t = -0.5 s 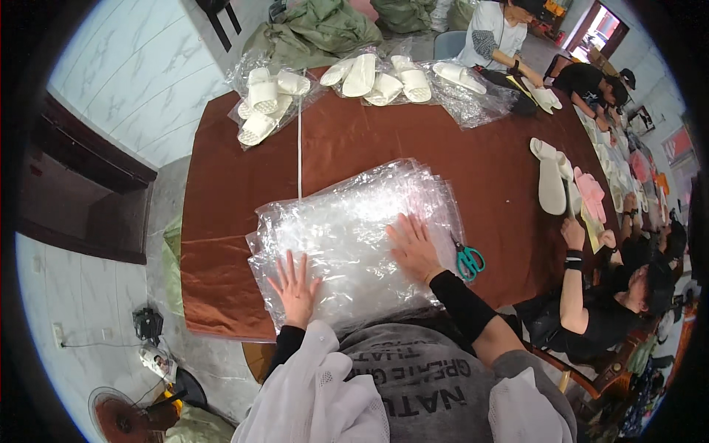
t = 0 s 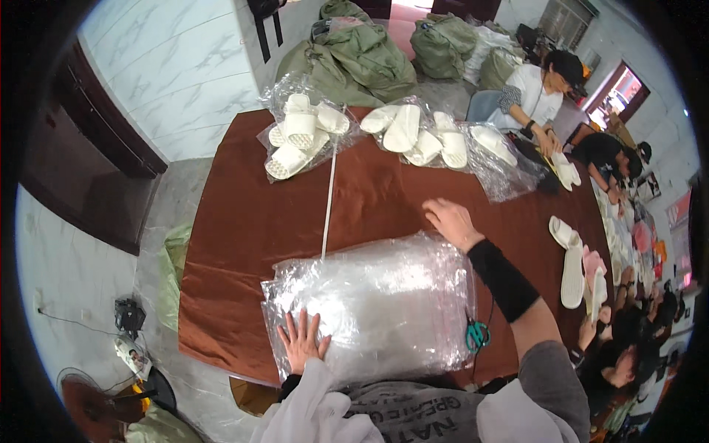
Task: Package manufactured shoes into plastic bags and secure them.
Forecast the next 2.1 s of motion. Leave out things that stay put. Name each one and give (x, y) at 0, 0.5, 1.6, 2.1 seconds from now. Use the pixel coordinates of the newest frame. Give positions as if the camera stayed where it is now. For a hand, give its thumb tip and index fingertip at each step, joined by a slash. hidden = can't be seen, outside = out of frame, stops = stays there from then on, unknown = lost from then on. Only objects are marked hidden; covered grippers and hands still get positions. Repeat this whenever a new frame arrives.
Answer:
pair of white slippers in a clear plastic bag: (393, 124) (394, 117) (385, 346) (392, 331)
right hand: (430, 217)/(427, 206) (407, 147)/(396, 129) (402, 293)/(396, 284) (448, 304)/(452, 297)

